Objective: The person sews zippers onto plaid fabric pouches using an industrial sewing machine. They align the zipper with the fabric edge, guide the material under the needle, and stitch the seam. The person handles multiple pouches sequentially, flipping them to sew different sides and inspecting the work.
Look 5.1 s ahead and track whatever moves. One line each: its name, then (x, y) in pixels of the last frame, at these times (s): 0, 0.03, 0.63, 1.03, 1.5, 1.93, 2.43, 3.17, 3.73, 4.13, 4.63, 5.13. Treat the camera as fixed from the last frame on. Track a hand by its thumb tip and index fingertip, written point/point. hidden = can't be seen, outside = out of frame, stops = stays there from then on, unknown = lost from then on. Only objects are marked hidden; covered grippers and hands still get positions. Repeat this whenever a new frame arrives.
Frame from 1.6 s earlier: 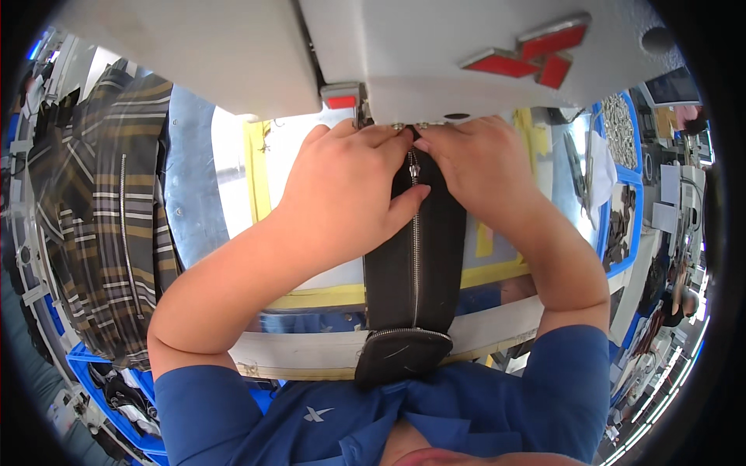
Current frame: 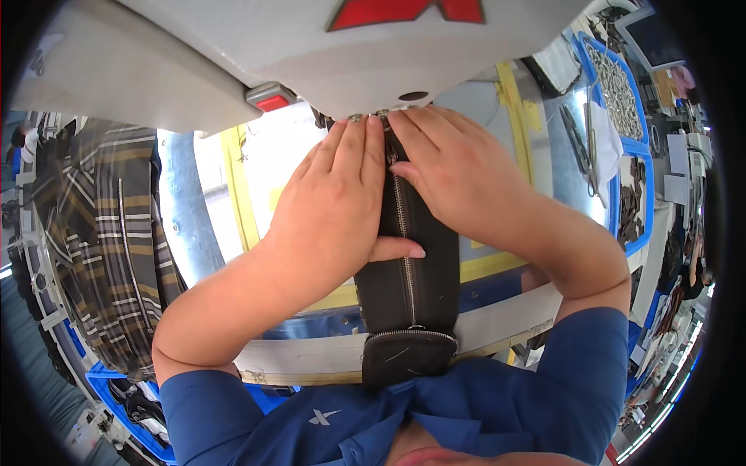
black zippered fabric panel: (407, 254) (407, 253) (410, 254) (415, 257) (422, 267) (415, 326) stops
small white-lined zipper pouch: (556, 68) (556, 68) (556, 68) (556, 68) (549, 40) (450, 271) (429, 272) (409, 272) (456, 312) (426, 278) (427, 298) (416, 300)
right hand: (403, 168)/(400, 119) (403, 168)/(400, 120) (400, 165)/(399, 116) (410, 181)/(404, 165) (526, 70)/(534, 69) (484, 214)/(495, 186) (432, 192)/(441, 183) (436, 194)/(438, 172) (458, 224)/(421, 161) (437, 186)/(434, 167) (425, 209)/(423, 201) (419, 210)/(419, 203)

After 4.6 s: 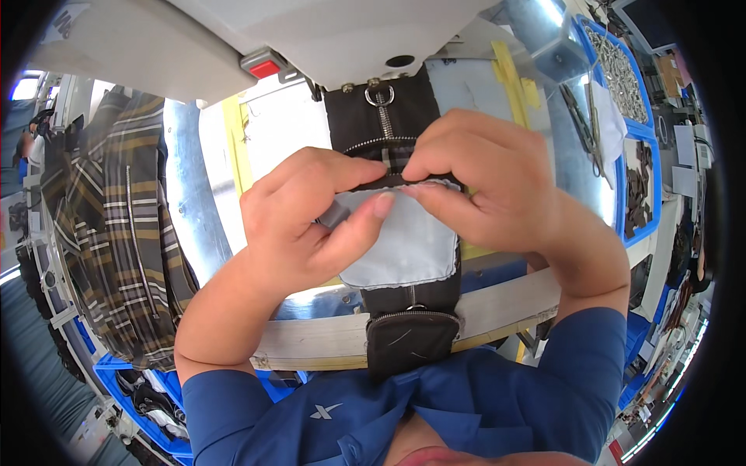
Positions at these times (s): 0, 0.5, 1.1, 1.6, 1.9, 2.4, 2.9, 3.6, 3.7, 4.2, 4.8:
small white-lined zipper pouch: (399, 224) (392, 227) (395, 234) (396, 227) (394, 202) (389, 156) (385, 149) (388, 144) (397, 142) (401, 140) (403, 138)
left hand: (374, 192)/(372, 174) (372, 189)/(369, 175) (369, 187)/(368, 176) (367, 175)/(368, 166) (356, 142)/(348, 144) (332, 101)/(318, 87) (334, 93)/(330, 70) (336, 91)/(329, 68) (339, 92)/(334, 68) (346, 96)/(337, 75) (351, 98)/(336, 77)
right hand: (422, 181)/(418, 171) (416, 182)/(414, 172) (407, 178)/(412, 172) (402, 166)/(406, 166) (403, 136)/(409, 136) (396, 78)/(403, 79) (394, 78)/(405, 78) (384, 79)/(406, 74) (389, 76)/(412, 71) (400, 81)/(422, 78) (404, 79)/(427, 79)

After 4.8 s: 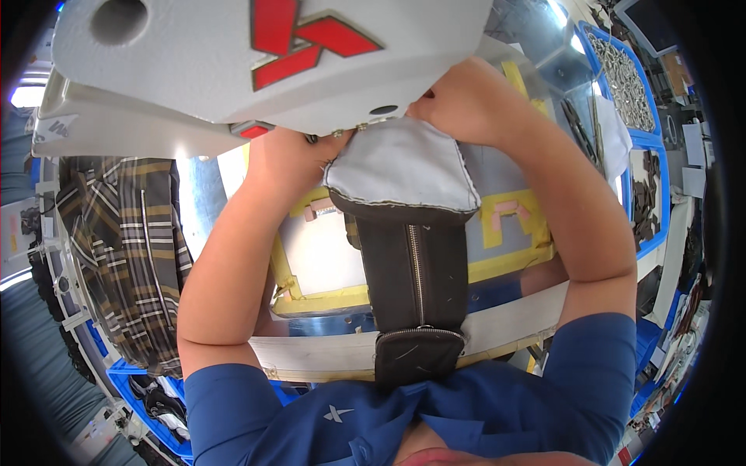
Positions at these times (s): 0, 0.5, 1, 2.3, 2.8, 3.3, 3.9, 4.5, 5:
small white-lined zipper pouch: (401, 169) (394, 170) (408, 181) (383, 175) (376, 174) (394, 170) (401, 165) (414, 167) (410, 162)
left hand: (352, 126)/(338, 103) (327, 140)/(316, 122) (384, 251)/(380, 189) (368, 247)/(369, 182) (366, 253)/(364, 192) (379, 252)/(382, 182) (381, 252)/(398, 180) (367, 217)/(387, 176) (363, 193)/(382, 153)
right hand: (403, 105)/(427, 103) (398, 105)/(419, 101) (412, 107)/(431, 106) (405, 100)/(411, 96) (398, 102)/(385, 91) (414, 100)/(423, 98) outside (571, 54)/(576, 41) (620, 57)/(627, 46)

